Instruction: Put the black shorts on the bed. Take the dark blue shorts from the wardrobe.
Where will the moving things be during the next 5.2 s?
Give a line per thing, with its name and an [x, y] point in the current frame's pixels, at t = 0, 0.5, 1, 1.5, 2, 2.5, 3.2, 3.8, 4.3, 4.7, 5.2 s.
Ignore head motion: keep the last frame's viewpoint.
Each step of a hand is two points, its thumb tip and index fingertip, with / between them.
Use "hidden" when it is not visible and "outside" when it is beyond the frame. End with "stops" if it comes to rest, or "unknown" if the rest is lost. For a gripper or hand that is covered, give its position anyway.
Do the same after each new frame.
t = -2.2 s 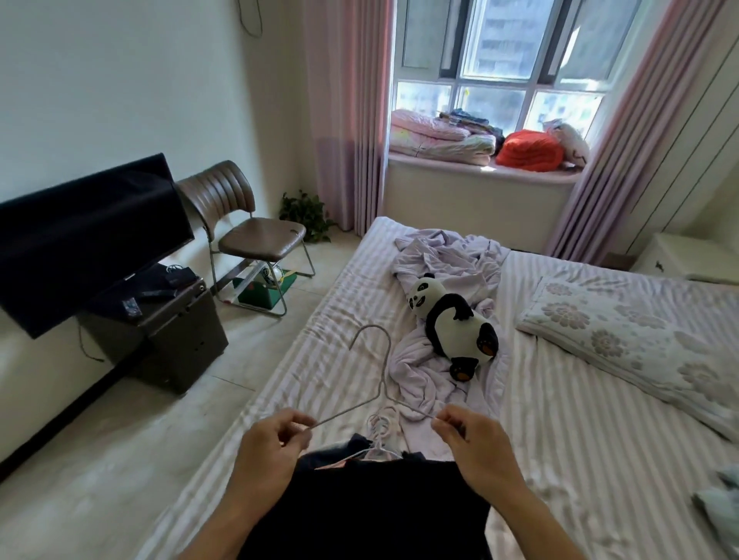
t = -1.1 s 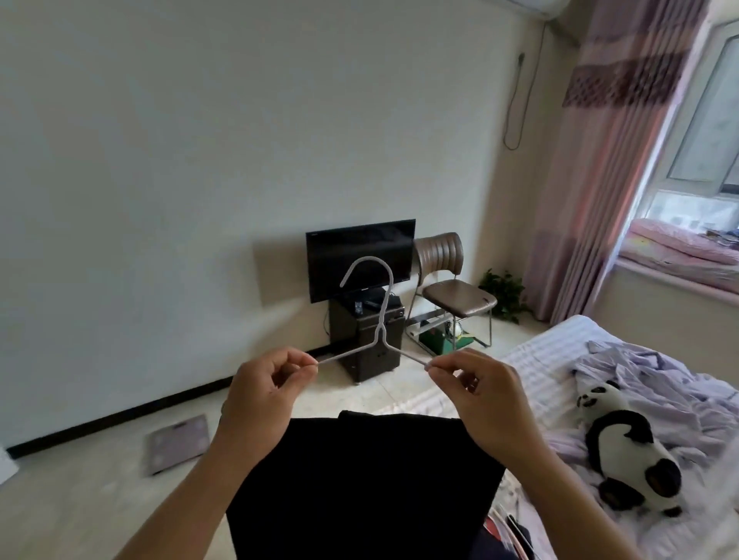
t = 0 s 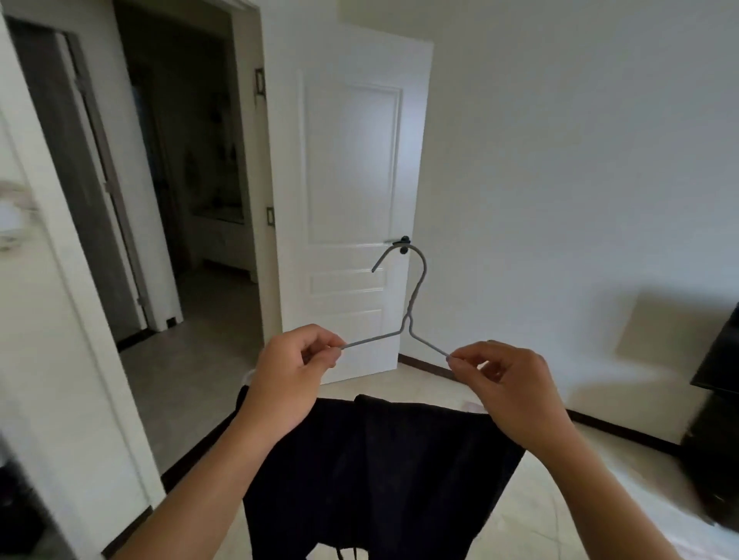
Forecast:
black shorts on a wire hanger: [379, 468] [145, 463] outside outside outside outside outside outside outside outside outside
left hand: [338, 348]/[349, 348] [72, 357]/[83, 353] outside outside outside outside outside outside outside outside outside
right hand: [451, 361]/[446, 362] [205, 339]/[196, 343] [7, 332]/[6, 337] outside outside outside outside outside outside outside outside

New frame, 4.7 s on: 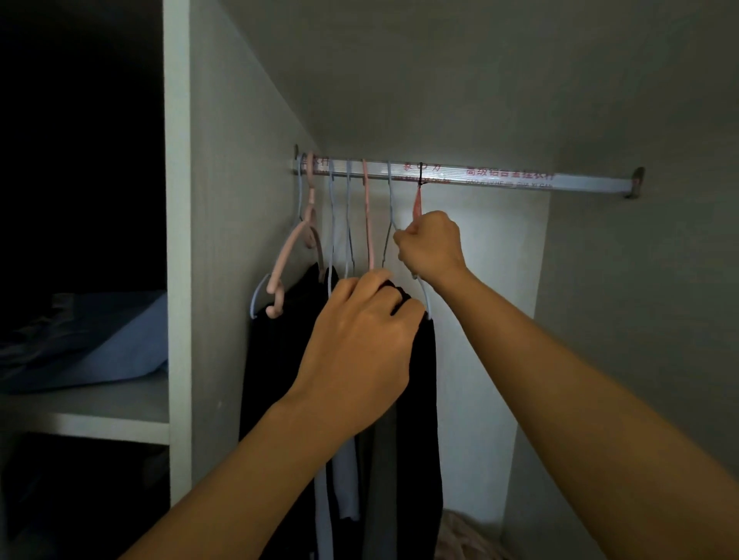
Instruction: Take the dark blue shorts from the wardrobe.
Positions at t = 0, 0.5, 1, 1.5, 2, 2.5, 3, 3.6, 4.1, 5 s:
black shorts on a wire hanger: [419, 398] [410, 442] [410, 442] [410, 442] hidden hidden hidden hidden hidden hidden
left hand: [391, 331]/[400, 319] [419, 368]/[409, 351] [445, 514]/[435, 465] outside unknown
right hand: [407, 234]/[412, 258] [435, 342]/[437, 337] outside/[511, 531] unknown

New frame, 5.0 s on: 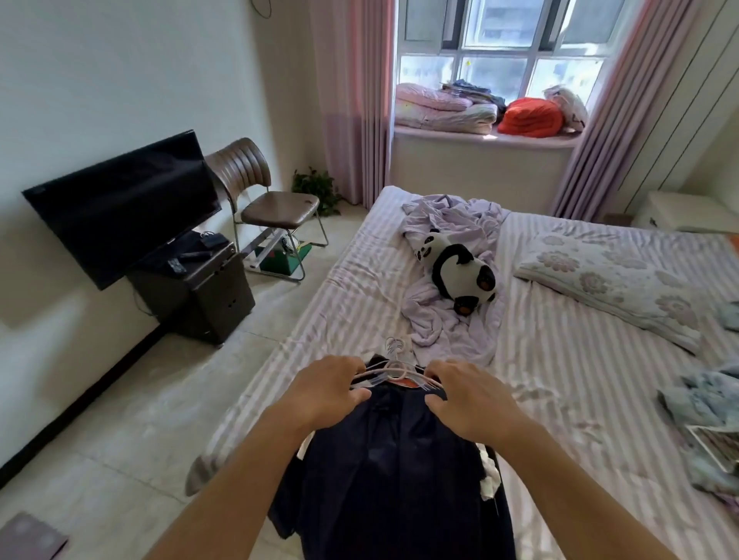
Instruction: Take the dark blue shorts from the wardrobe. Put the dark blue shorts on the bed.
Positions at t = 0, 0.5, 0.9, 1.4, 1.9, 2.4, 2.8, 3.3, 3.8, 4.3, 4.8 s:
dark blue shorts on a wire hanger: [393, 473] [393, 473] [393, 473] [398, 454] [394, 437] [384, 409] [360, 351] [336, 352] [281, 528] outside hidden
left hand: [369, 386]/[363, 377] [361, 353]/[359, 348] [357, 368]/[356, 366] [358, 388]/[352, 375] [340, 363]/[343, 367] [322, 339]/[328, 339] [278, 291]/[288, 283] [221, 268]/[226, 261] outside/[5, 506] unknown
right hand: [424, 388]/[424, 371] [425, 351]/[429, 341] [431, 369]/[434, 357] [428, 387]/[437, 371] [437, 359]/[439, 363] [442, 331]/[442, 336] [426, 277]/[426, 281] [394, 241]/[398, 242] [295, 312]/[299, 324] unknown

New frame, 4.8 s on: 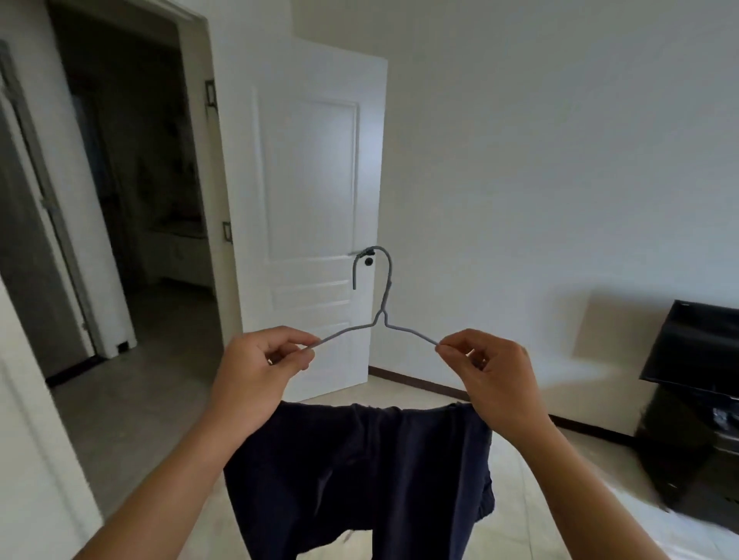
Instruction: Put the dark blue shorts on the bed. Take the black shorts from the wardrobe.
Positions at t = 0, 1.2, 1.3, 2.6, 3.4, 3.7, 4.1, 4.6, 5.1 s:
dark blue shorts on a wire hanger: [364, 471] outside outside outside outside outside outside outside outside
left hand: [312, 352]/[323, 343] outside outside outside outside outside outside outside outside
right hand: [442, 347]/[437, 351] outside outside outside outside outside outside outside outside

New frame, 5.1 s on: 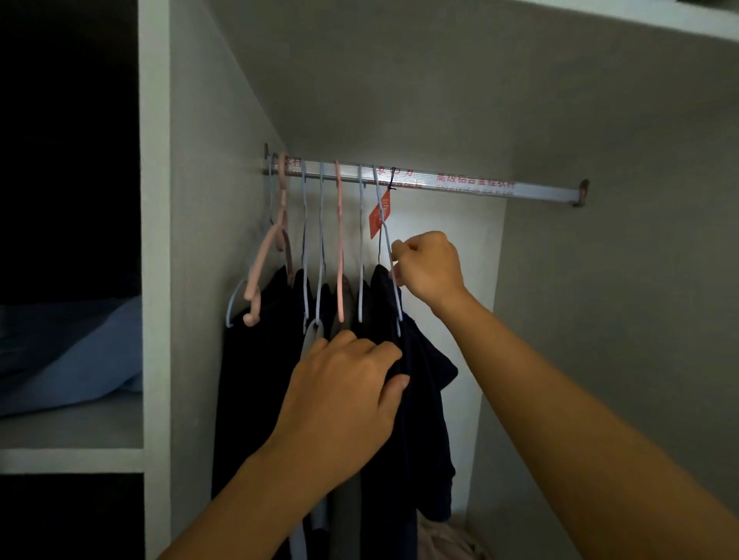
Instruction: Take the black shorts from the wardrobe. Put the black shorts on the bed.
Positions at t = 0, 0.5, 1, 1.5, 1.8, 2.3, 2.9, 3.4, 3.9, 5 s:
dark blue shorts on a wire hanger: [418, 398] [412, 412] [412, 412] [412, 412] hidden hidden hidden hidden hidden hidden
left hand: [407, 375]/[401, 362] [429, 466]/[421, 430] outside unknown
right hand: [401, 247]/[402, 273] [456, 454]/[463, 455] outside unknown

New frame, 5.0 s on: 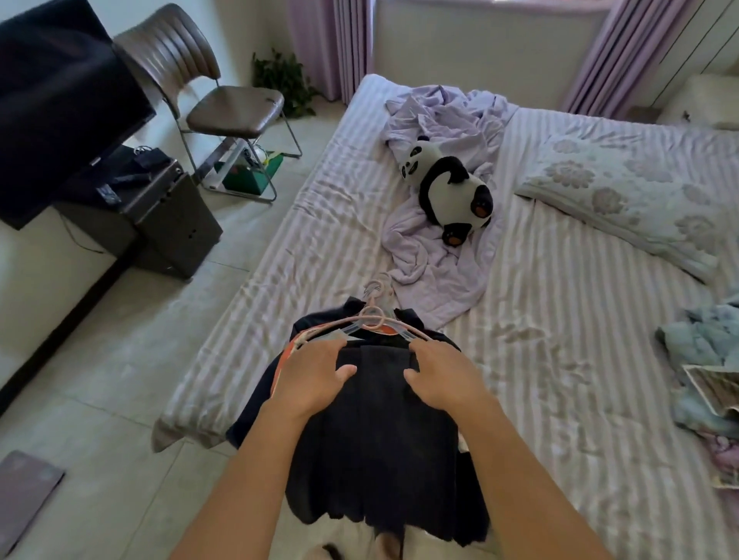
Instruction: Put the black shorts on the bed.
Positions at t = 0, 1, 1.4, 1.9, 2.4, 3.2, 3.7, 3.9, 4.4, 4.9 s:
charcoal black shorts on a pink hanger: [379, 427] [371, 414] [369, 404] [360, 381] [320, 329] [259, 524] outside hidden hidden hidden
left hand: [355, 362]/[349, 340] [341, 343]/[332, 315] [322, 311]/[326, 316] [289, 294]/[295, 290] [223, 224]/[218, 211] outside unknown
right hand: [408, 363]/[410, 353] [409, 347]/[420, 328] [408, 318]/[413, 323] [406, 289]/[412, 300] [384, 203]/[382, 209] [259, 251]/[268, 263] unknown

